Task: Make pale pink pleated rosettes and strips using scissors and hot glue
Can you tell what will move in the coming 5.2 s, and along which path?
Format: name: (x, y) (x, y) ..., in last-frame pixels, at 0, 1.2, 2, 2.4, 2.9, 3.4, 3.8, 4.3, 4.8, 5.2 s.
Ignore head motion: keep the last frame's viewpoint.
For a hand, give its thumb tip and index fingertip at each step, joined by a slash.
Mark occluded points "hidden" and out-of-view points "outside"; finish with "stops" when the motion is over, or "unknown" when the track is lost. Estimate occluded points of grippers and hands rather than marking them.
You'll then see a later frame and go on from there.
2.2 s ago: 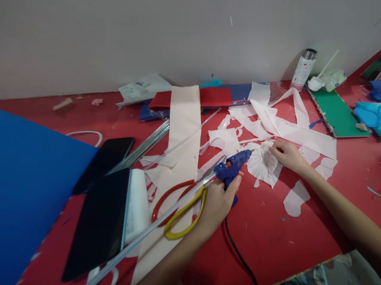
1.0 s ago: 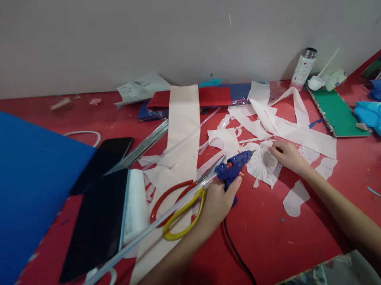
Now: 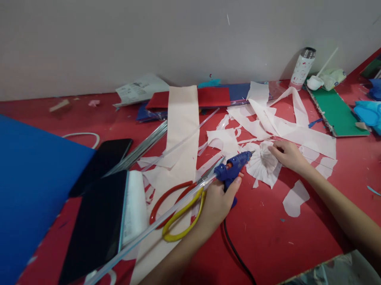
blue hot glue gun: (232, 168) (230, 167) (255, 148) (278, 141) (290, 132) (291, 128) (292, 131) (300, 134) (336, 126) (328, 135)
left hand: (238, 177)/(237, 184) (235, 176)/(232, 190) (256, 151)/(258, 171) (278, 143)/(278, 165) (292, 136)/(284, 142) (293, 133)/(285, 140) (292, 135)/(286, 140) (302, 137)/(294, 143) (254, 135)/(258, 140) (251, 145)/(255, 149)
right hand: (270, 148)/(280, 155) (275, 148)/(282, 157) (285, 159)/(274, 160) (287, 166)/(273, 163) (285, 167)/(287, 170) (290, 164)/(290, 162) (294, 161)/(284, 156) (291, 152)/(296, 157) (328, 142)/(334, 148) (325, 151)/(330, 154)

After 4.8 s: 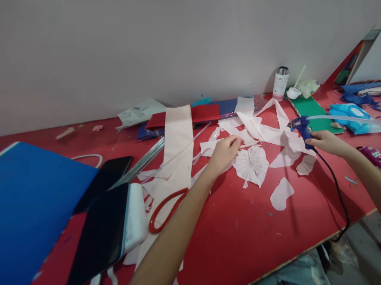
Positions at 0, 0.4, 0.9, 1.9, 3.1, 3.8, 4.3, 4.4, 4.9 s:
blue hot glue gun: (303, 127) (302, 134) stops
red and yellow scissors: (179, 199) (179, 199) (179, 199) (186, 200) (295, 156) (292, 168) (288, 169) stops
left hand: (239, 141)/(244, 145) (238, 151)/(243, 154) (220, 147)/(225, 149) (188, 207)/(183, 204) (247, 159)/(253, 161) (256, 167)/(262, 164) (256, 166)/(261, 165) (257, 165)/(260, 164) (251, 167)/(259, 163)
right hand: (306, 141)/(312, 146) (307, 150)/(312, 152) (307, 152)/(312, 149) (285, 191)/(289, 198) (289, 162)/(292, 151) (294, 169)/(296, 162) (288, 172)/(290, 164) (288, 172)/(289, 164) (288, 171)/(287, 163)

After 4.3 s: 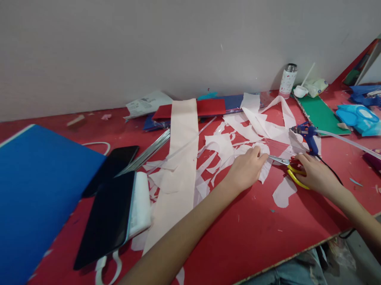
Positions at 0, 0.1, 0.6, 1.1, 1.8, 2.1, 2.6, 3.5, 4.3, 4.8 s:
red and yellow scissors: (292, 167) (292, 166) (290, 165) (289, 165) (286, 165) stops
pale pink pleated rosette: (263, 161) (263, 161) (263, 161) (253, 162) stops
left hand: (260, 162)/(264, 162) (261, 162)/(264, 161) (255, 163)/(263, 159) (250, 160)/(259, 152) (230, 161)/(236, 153) (232, 160)/(236, 154) (233, 160)/(236, 155) (233, 160)/(236, 153) (242, 146)/(247, 146) (247, 146)/(248, 153)

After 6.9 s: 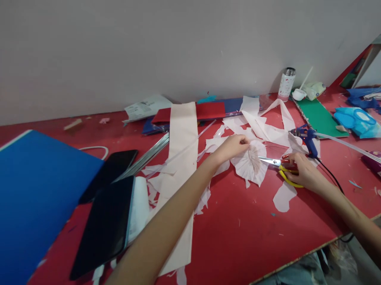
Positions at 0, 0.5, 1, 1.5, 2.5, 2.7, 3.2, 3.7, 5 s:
red and yellow scissors: (283, 165) (273, 154) (265, 140) (254, 126) (250, 129) stops
pale pink pleated rosette: (251, 161) (244, 151) (238, 136) (231, 126) (228, 130) stops
long folded pale pink sheet: (180, 168) (180, 168) (180, 168) (180, 168) (180, 168) (180, 168) (176, 178) (167, 174) (190, 166)
left hand: (247, 148)/(249, 149) (240, 137)/(241, 139) (233, 125)/(234, 126) (225, 115)/(226, 117) (213, 119)/(215, 111) (192, 111)/(192, 109) (177, 134)/(173, 132) (159, 122)/(161, 123) (232, 158)/(236, 159)
right hand: (287, 171)/(291, 167) (276, 159)/(283, 155) (267, 142)/(273, 139) (257, 128)/(259, 124) (258, 133)/(255, 130) (259, 140)/(253, 140) (255, 156)/(249, 157) (260, 156)/(255, 158) (262, 151)/(256, 148)

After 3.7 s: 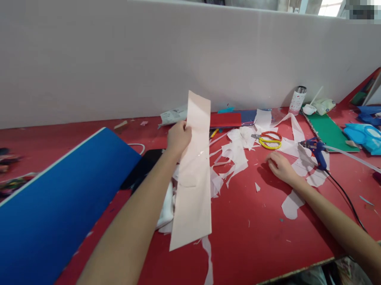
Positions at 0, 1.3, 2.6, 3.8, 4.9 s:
long folded pale pink sheet: (195, 170) (213, 165) (257, 183) (251, 188) (250, 190)
left hand: (190, 128)/(191, 129) (246, 162)/(249, 163) (197, 192)/(207, 186) (215, 203)/(220, 201) (214, 194)/(223, 184)
right hand: (271, 163)/(266, 164) (273, 158)/(268, 155) (323, 187)/(310, 177) (270, 196)/(262, 189) (260, 180)/(262, 183)

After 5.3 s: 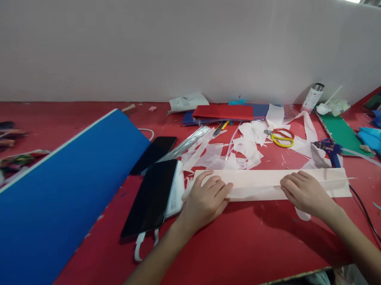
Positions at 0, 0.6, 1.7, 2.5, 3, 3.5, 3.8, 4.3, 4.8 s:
long folded pale pink sheet: (262, 185) (271, 197) (265, 197) (267, 181) (280, 163) (272, 137) (261, 132) (259, 147) (259, 149)
left hand: (225, 192)/(233, 187) (198, 188)/(213, 189) (220, 180)/(224, 175) (188, 183)/(196, 185) (218, 171)/(221, 168) (237, 175)/(241, 170) (240, 178)/(242, 173) (238, 179)/(244, 169) (235, 180)/(238, 169)
right hand: (284, 186)/(284, 191) (289, 234)/(288, 237) (289, 169)/(290, 170) (330, 168)/(319, 167) (328, 121)/(315, 126) (284, 93)/(278, 94) (256, 86)/(247, 80) (251, 154)/(245, 150) (266, 167)/(261, 155)

